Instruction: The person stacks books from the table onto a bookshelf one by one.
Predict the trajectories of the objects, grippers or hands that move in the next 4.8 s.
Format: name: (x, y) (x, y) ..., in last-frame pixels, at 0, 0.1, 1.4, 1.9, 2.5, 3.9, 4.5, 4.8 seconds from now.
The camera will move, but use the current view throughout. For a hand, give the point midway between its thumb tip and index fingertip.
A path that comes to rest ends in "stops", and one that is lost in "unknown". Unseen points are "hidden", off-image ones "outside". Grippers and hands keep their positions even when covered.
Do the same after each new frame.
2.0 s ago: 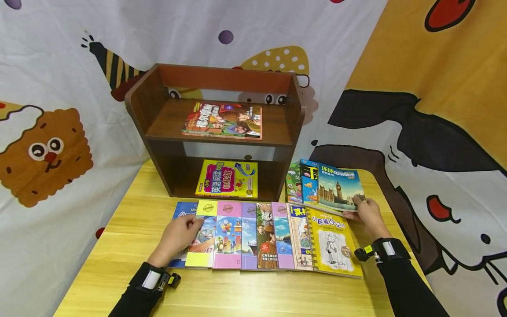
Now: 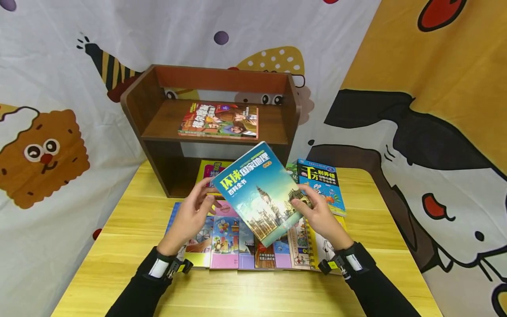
blue geography book with Big Ben cover: (260, 193) (256, 202) (238, 191) (235, 188) (225, 148) (223, 136) stops
left hand: (217, 189) (219, 187) (201, 183) (195, 181) (185, 142) (191, 140) stops
right hand: (295, 195) (288, 196) (284, 194) (278, 191) (273, 150) (265, 144) (264, 143) (264, 140)

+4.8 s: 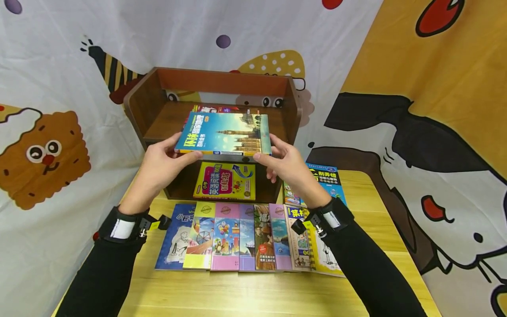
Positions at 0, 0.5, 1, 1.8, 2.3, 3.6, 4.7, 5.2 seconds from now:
blue geography book with Big Ben cover: (225, 134) (224, 127) (223, 123) (223, 117) stops
left hand: (193, 139) (190, 138) (190, 134) (193, 133) (191, 131) (189, 180) (178, 225) (174, 220)
right hand: (265, 142) (262, 140) (260, 134) (258, 130) (257, 129) (271, 188) (278, 220) (279, 220)

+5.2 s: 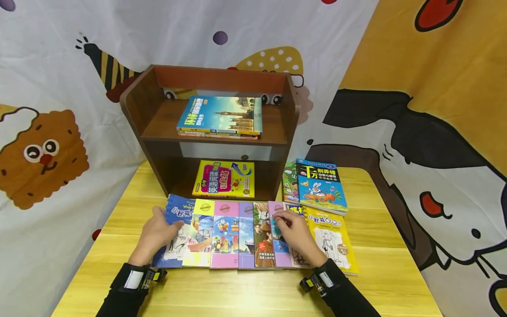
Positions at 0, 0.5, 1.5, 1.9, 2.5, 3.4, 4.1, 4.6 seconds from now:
blue Wimpy Kid book: (179, 232) (165, 216) (229, 210) (237, 212) (241, 226) (227, 196) (223, 194) (223, 194)
left hand: (173, 218) (156, 200) (219, 193) (214, 189) (221, 198) (201, 186) stops
right hand: (277, 218) (277, 218) (248, 207) (255, 204) (256, 207) (264, 198) (254, 191) (248, 192)

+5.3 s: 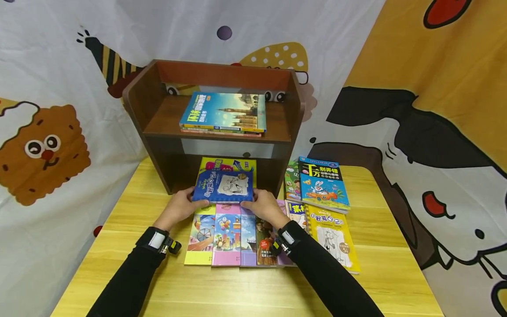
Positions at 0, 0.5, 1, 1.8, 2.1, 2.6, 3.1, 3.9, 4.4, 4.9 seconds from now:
blue Wimpy Kid book: (224, 186) (227, 180) (229, 178) (231, 175) (231, 175) (226, 172) stops
left hand: (203, 194) (202, 191) (202, 192) (198, 190) (198, 190) (201, 198) (210, 223) (207, 223) (203, 213) (203, 211)
right hand: (246, 199) (247, 193) (249, 190) (250, 189) (251, 189) (255, 192) (297, 199) (344, 198) (347, 191) (354, 192)

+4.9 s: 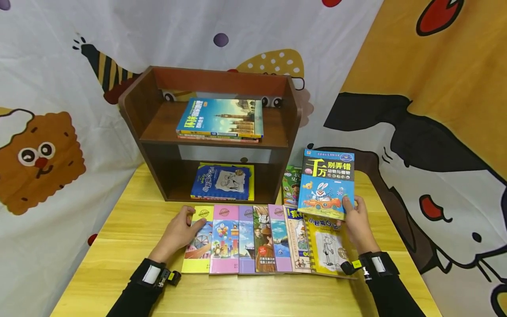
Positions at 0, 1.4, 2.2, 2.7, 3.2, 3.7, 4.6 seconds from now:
blue and black book with rabbit cover: (326, 184) (255, 217) (248, 210) (236, 197) (228, 197) (226, 193) (225, 184)
left hand: (201, 217) (224, 196) (214, 191) (202, 187) (199, 192) (197, 192) (198, 199)
right hand: (351, 196) (287, 209) (294, 195) (279, 211) (267, 202) (259, 198) (255, 199)

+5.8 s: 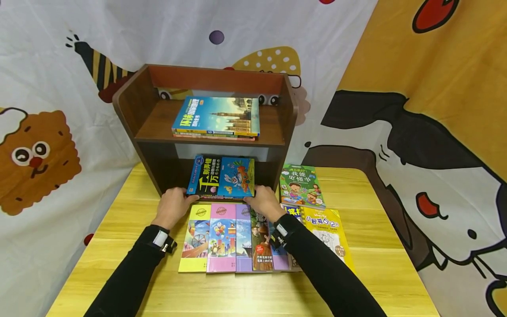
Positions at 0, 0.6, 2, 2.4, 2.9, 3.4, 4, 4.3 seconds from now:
yellow and white storybook: (196, 238) (196, 238) (196, 238) (199, 235) (193, 225) (203, 209) (226, 208) (231, 212)
left hand: (193, 196) (194, 197) (198, 229) (198, 226) (185, 209) (194, 195) (216, 194) (211, 192)
right hand: (251, 192) (251, 191) (253, 219) (253, 219) (251, 220) (243, 215) (243, 208) (248, 206)

